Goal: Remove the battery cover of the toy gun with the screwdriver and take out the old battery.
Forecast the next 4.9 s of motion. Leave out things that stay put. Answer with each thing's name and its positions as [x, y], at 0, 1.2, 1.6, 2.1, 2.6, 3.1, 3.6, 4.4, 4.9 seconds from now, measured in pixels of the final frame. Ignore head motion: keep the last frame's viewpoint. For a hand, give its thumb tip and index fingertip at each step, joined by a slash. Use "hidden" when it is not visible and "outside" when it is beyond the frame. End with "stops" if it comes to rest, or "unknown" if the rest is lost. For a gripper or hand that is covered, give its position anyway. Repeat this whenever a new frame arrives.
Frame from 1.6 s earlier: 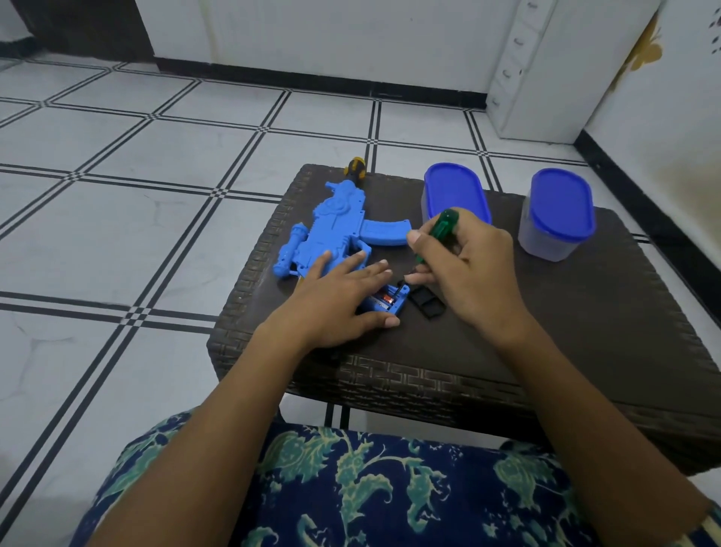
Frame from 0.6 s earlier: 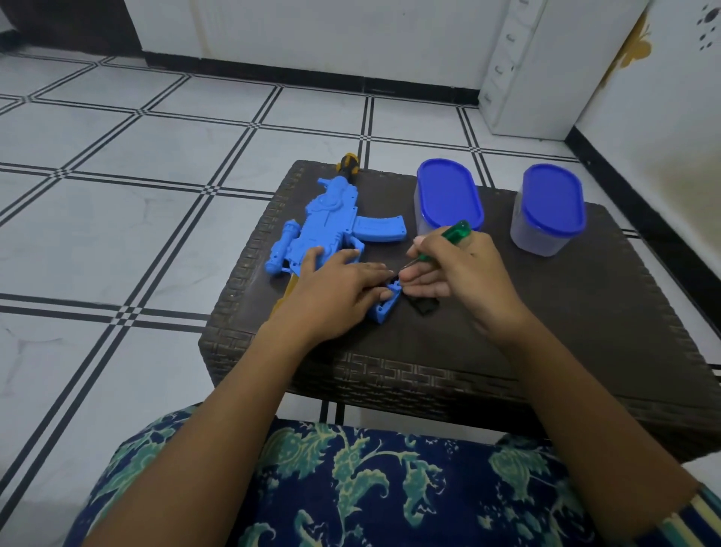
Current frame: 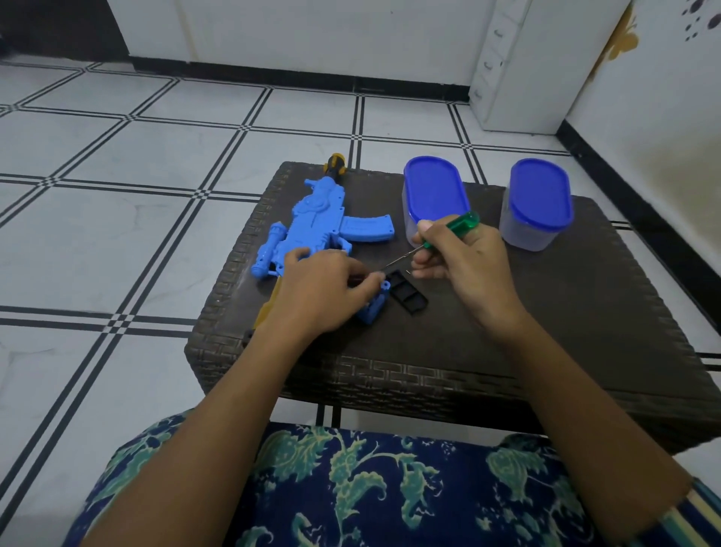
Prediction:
green-handled screwdriver: [429, 242] [476, 238] [406, 247] [388, 253] [401, 247] [404, 246] [380, 259] [393, 247] [394, 245]
left hand: [383, 268]/[373, 275] [421, 310]/[406, 254] [380, 321]/[374, 262] [378, 320]/[376, 262] [384, 319]/[374, 260] [393, 316]/[377, 251] [394, 314]/[383, 255] [394, 313]/[379, 254] [384, 296]/[377, 251]
right hand: [424, 224]/[414, 242] [473, 218]/[462, 235] [392, 239]/[397, 263] [374, 241]/[391, 269] [387, 239]/[389, 264] [391, 238]/[390, 265] [363, 251]/[385, 279] [376, 250]/[382, 274] [380, 249]/[384, 276]

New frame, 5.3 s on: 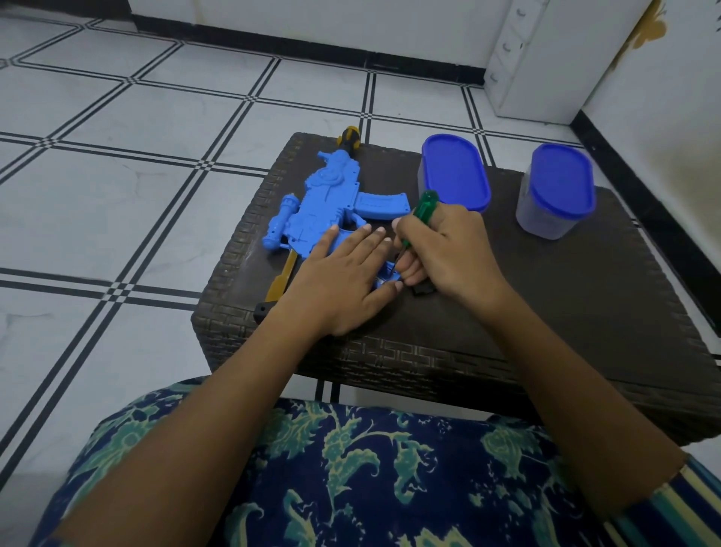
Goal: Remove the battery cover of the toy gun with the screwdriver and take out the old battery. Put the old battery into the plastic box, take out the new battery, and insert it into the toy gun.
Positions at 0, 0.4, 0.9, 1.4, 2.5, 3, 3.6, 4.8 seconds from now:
green-handled screwdriver: [415, 221] [425, 223] [448, 219] [453, 218] [487, 210] [474, 266] [472, 273] [472, 273]
left hand: [398, 275]/[392, 229] [399, 274]/[392, 231] [393, 269]/[396, 244] [396, 263]/[385, 263] [386, 263]/[392, 247] [405, 269]/[376, 270] [378, 266]/[366, 267] [361, 253]/[353, 235]
right hand: [404, 220]/[404, 249] [416, 214]/[406, 241] [439, 202]/[429, 228] [443, 200]/[431, 222] [477, 192]/[466, 218] [445, 259]/[478, 270] [437, 255]/[446, 249] [359, 283]/[381, 258]

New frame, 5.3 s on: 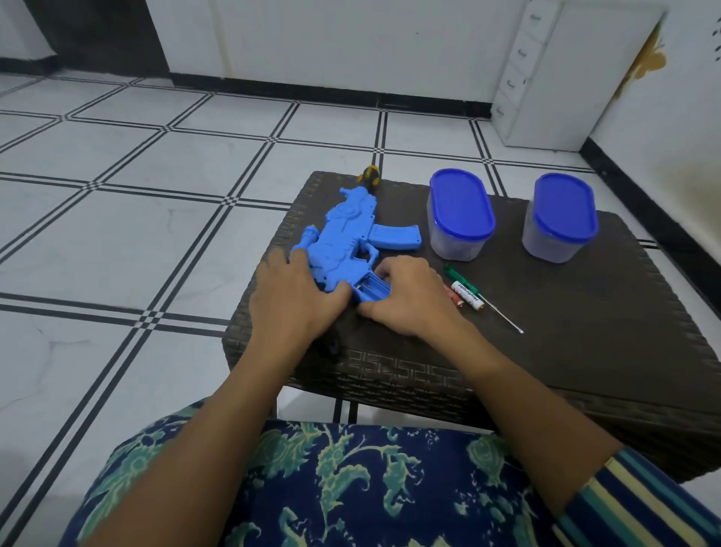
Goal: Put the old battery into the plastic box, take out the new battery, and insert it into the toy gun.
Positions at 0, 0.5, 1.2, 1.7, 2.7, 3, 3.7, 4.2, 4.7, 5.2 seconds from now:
blue toy gun: [344, 235] [355, 183] [366, 185] [364, 183] [362, 192] [355, 194] [335, 211] [345, 220] [342, 227] [345, 235]
white battery: hidden hidden hidden hidden [366, 283] [366, 283] [366, 283] [365, 274] [443, 259] [445, 295]
left hand: [347, 280]/[305, 257] [323, 261]/[300, 212] [331, 262]/[309, 216] [331, 264]/[306, 217] [331, 270]/[308, 220] [331, 271]/[305, 223] [322, 276]/[299, 239] [333, 282]/[309, 247] [332, 290]/[305, 251] [427, 301]/[450, 269]
right hand: [358, 302]/[377, 285] [355, 258]/[362, 254] [357, 263]/[363, 257] [354, 264]/[357, 260] [355, 267]/[360, 266] [356, 275]/[373, 250] [362, 279]/[347, 264] [354, 274]/[369, 272] [447, 266]/[454, 258] [442, 300]/[455, 300]

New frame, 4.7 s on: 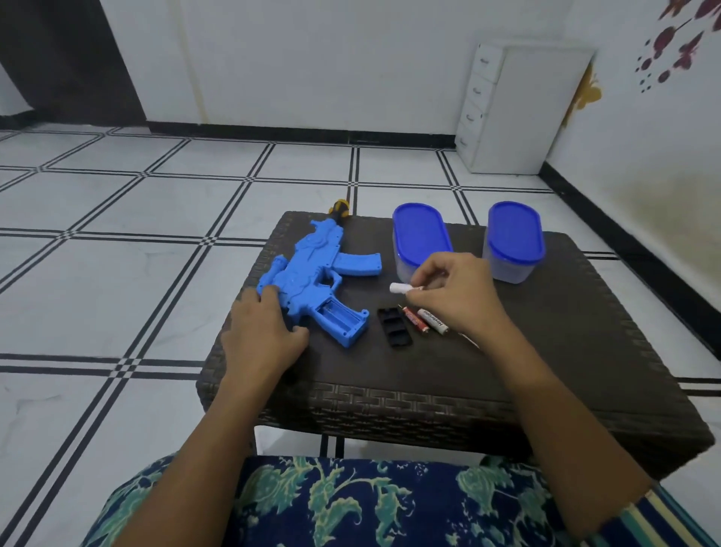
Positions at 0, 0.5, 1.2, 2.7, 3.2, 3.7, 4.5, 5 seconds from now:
red battery: [415, 319] [415, 319] [415, 319] [415, 319] [415, 319] [424, 317] [438, 315] [539, 262]
white battery: [403, 289] [410, 322] [415, 328] [415, 328] [415, 328] [414, 328] [426, 333] [503, 244]
blue oval lid: [516, 232] [516, 232] [516, 232] [445, 205] [422, 230] stops
clear plastic box: [509, 264] [509, 264] [509, 264] [515, 268] [520, 259] [532, 264] stops
left hand: [303, 325]/[275, 290] [392, 329]/[412, 297] [468, 276]/[491, 255] [417, 189]/[414, 193] [383, 232]/[370, 233] [407, 318]/[419, 313] [424, 335]/[430, 330] [503, 246]/[496, 254]
right hand: [408, 295]/[412, 287] [407, 327]/[419, 326] [526, 293]/[543, 269] [497, 308]/[536, 256] [494, 281]/[532, 254] [421, 314]/[424, 302] [441, 318]/[440, 308] [528, 263]/[539, 264]

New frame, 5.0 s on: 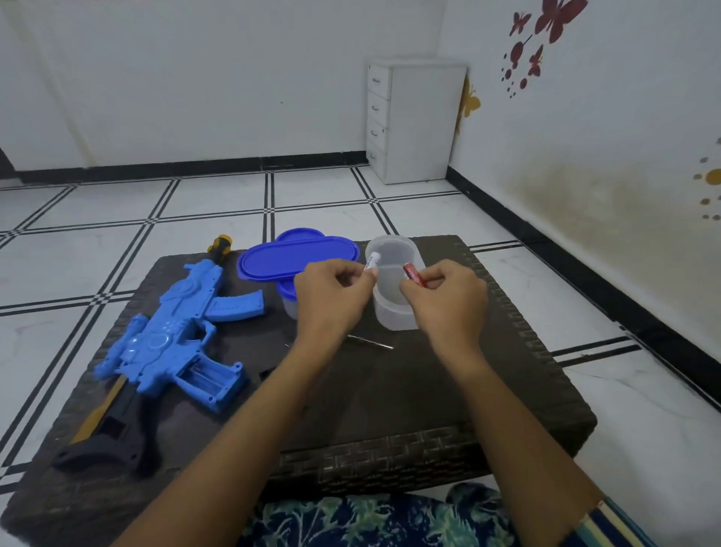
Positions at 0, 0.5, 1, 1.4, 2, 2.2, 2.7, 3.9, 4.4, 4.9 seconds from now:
red battery: [413, 274] [409, 286] [405, 298] hidden hidden hidden hidden hidden hidden hidden
blue oval lid: [297, 256] [297, 256] [309, 267] [365, 221] [396, 266] [400, 266] [400, 265] [392, 272] stops
blue oval lid: [299, 237] [299, 237] [299, 237] [299, 237] [299, 237] [299, 237] [299, 237] [299, 237] [302, 265] [293, 254]
clear plastic box: [394, 284] [394, 284] [394, 284] [394, 284] [400, 313] stops
clear plastic box: [290, 305] [290, 305] [290, 305] [290, 305] [290, 305] [290, 305] [290, 305] [290, 305] [307, 304] [305, 306]
left hand: [373, 265]/[370, 274] [390, 271]/[383, 263] [329, 298]/[324, 274] [354, 208]/[352, 215] [376, 272]/[369, 278] [382, 266]/[367, 254] [379, 274]/[369, 289] [349, 206]/[337, 215] [284, 234]/[289, 242] [264, 209]/[284, 239]
right hand: [404, 276]/[414, 276] [405, 273]/[415, 266] [390, 280]/[394, 284] [387, 261]/[399, 247] [428, 273]/[423, 281] [434, 278]/[430, 287] [419, 280]/[426, 285] [390, 219]/[398, 217] [303, 228]/[316, 240] [308, 209]/[312, 214]

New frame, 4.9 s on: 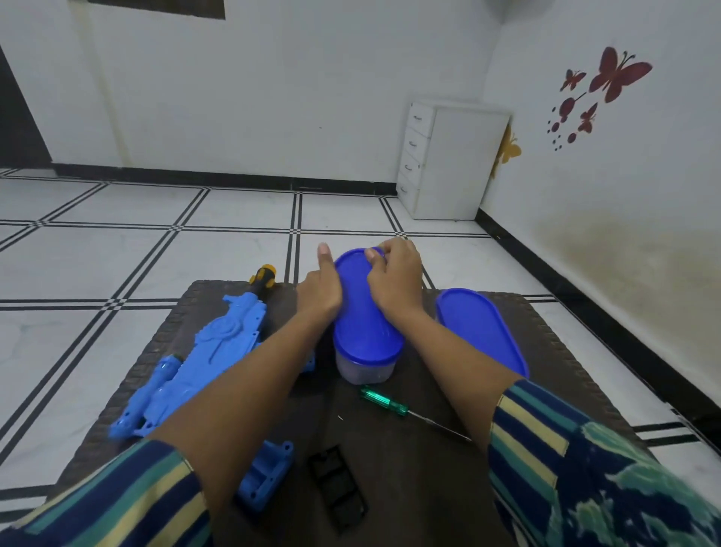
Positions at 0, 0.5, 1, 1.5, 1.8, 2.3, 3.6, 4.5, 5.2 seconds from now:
blue oval lid: [364, 307] [405, 306] [432, 266] [585, 304] [529, 338] [515, 346] [484, 342] stops
clear plastic box: [365, 367] [372, 362] [379, 357] [379, 349] stops
white and dark battery: hidden hidden hidden hidden hidden hidden hidden [260, 428] [260, 455]
left hand: [326, 246]/[338, 279] [343, 268]/[333, 260] [350, 294]/[339, 291] [458, 267]/[459, 265] [445, 299]/[454, 306] [425, 291]/[426, 308] [282, 346]/[290, 331] [210, 398]/[226, 386] [215, 408]/[223, 403]
right hand: [373, 250]/[376, 256] [407, 228]/[408, 237] [461, 208]/[453, 215] [553, 247]/[529, 266] [518, 345]/[494, 306] [507, 321]/[491, 298] [362, 316]/[369, 309] [253, 427]/[271, 413] [261, 471]/[285, 471]

